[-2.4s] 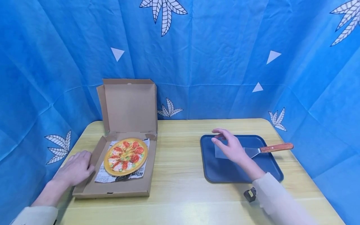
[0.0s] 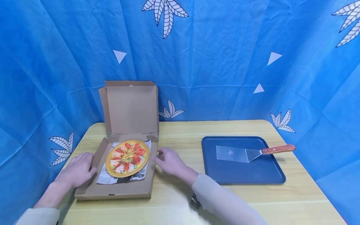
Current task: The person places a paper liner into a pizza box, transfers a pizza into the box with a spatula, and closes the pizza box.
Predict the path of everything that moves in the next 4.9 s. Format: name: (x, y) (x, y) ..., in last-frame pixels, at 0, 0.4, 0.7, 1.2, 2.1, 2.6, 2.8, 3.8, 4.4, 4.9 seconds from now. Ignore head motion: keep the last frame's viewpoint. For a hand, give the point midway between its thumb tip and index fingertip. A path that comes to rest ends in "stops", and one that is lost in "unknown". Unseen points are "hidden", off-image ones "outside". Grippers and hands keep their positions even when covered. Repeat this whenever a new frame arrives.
cardboard pizza box: (127, 140) (127, 140) (127, 141) (130, 140) (140, 140) (148, 139) (152, 139) (169, 141) (174, 141) (174, 140)
left hand: (91, 164) (91, 164) (92, 163) (95, 164) (106, 162) (115, 161) (119, 160) (135, 160) (141, 160) (140, 161)
right hand: (153, 154) (152, 161) (153, 162) (157, 162) (166, 162) (174, 161) (178, 161) (196, 164) (201, 163) (205, 134)

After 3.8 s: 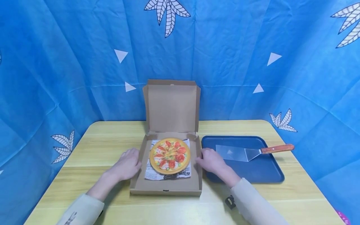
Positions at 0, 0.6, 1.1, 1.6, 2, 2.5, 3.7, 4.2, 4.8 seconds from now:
left hand: (137, 157) (143, 157) (143, 158) (143, 158) (143, 156) (146, 132) (150, 103) stops
right hand: (197, 160) (202, 160) (206, 132) (204, 111) (202, 106) (202, 104) (199, 101) stops

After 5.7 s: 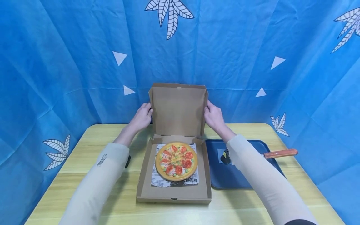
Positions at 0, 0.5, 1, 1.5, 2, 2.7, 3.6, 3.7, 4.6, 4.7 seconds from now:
cardboard pizza box: (177, 143) (177, 143) (177, 143) (177, 144) (177, 146) (178, 149) (177, 152) (177, 153) (177, 160) (177, 161)
left hand: (150, 107) (149, 111) (150, 111) (148, 116) (147, 118) (146, 115) (145, 120) (145, 122) (143, 131) (143, 132)
right hand: (203, 102) (205, 102) (206, 103) (207, 106) (207, 110) (208, 116) (208, 124) (209, 125) (210, 133) (210, 135)

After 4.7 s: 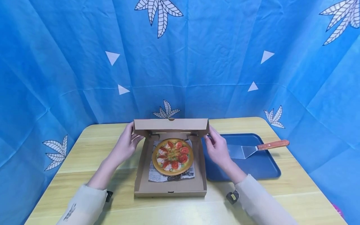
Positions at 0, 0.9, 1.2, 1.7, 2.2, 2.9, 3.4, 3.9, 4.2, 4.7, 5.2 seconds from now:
cardboard pizza box: (172, 156) (172, 162) stops
left hand: (138, 129) (135, 143) (134, 147) (135, 151) (137, 156) (135, 158) (141, 166) (144, 173) (145, 174) (144, 176) (144, 177)
right hand: (203, 130) (204, 141) (204, 144) (203, 150) (205, 154) (204, 158) (200, 166) (199, 172) (199, 172) (199, 174) (198, 176)

